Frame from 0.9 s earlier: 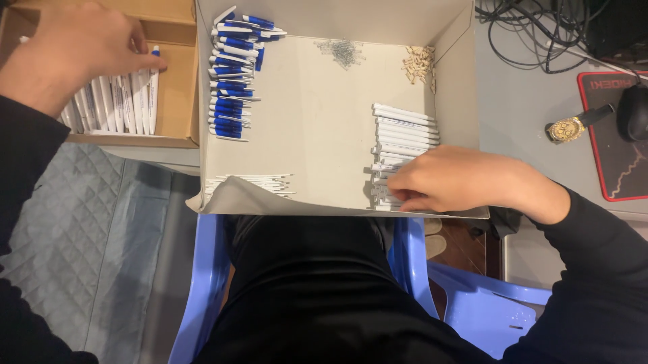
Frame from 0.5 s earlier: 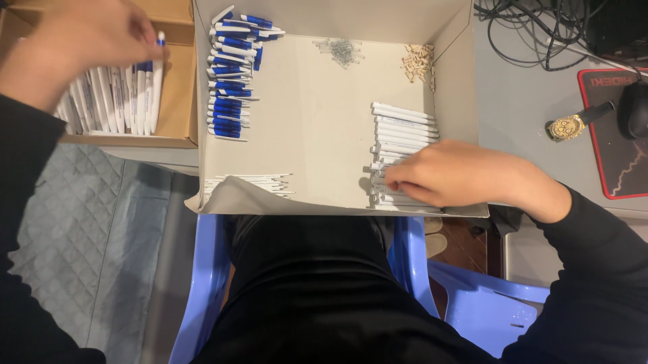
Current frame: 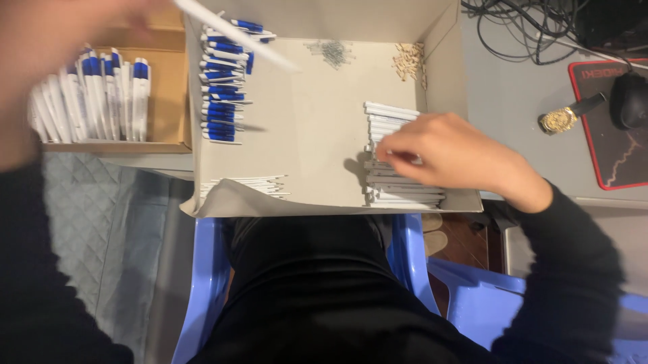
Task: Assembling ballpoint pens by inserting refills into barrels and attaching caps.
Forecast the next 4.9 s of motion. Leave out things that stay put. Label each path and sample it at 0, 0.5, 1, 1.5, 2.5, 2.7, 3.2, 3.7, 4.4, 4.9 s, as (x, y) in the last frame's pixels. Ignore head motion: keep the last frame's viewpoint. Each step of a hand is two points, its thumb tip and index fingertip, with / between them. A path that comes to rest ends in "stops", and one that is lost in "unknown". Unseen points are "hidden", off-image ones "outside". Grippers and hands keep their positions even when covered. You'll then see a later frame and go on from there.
white ballpoint pen with blue cap: (231, 31) (329, 142) (338, 137) (343, 133) (343, 144) (344, 139) stops
left hand: (192, 7)/(181, 28) (301, 146)/(286, 141) (304, 147)/(311, 137) (312, 156)/(318, 129) (307, 153)/(312, 151) (311, 157)/(318, 131) (309, 147)/(313, 139) (305, 140)/(311, 148) (306, 150)/(314, 135) (307, 147)/(313, 140)
right hand: (389, 159)/(385, 164) (377, 159)/(379, 158) (393, 135)/(393, 152) (394, 129)/(400, 157) (390, 138)/(407, 162) (391, 135)/(409, 161) (390, 133)/(398, 158) (392, 140)/(381, 143) (395, 130)/(392, 154) (395, 135)/(384, 147)

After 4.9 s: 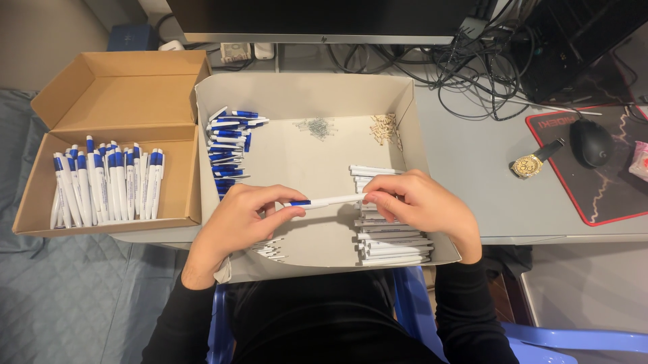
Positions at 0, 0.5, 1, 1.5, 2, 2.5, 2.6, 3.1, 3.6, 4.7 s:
left hand: (297, 212)/(302, 205) (293, 205)/(303, 211) (296, 211)/(305, 199) (297, 206)/(306, 204) (294, 202)/(302, 215) (297, 214)/(306, 202) (298, 213)/(307, 203) (298, 208)/(306, 208) (294, 201)/(297, 221) (296, 207)/(303, 210)
right hand: (374, 194)/(366, 205) (373, 199)/(361, 199) (376, 192)/(371, 208) (374, 199)/(365, 201) (374, 200)/(367, 199) (376, 193)/(382, 214) (376, 193)/(380, 214) (374, 201)/(369, 204) stops

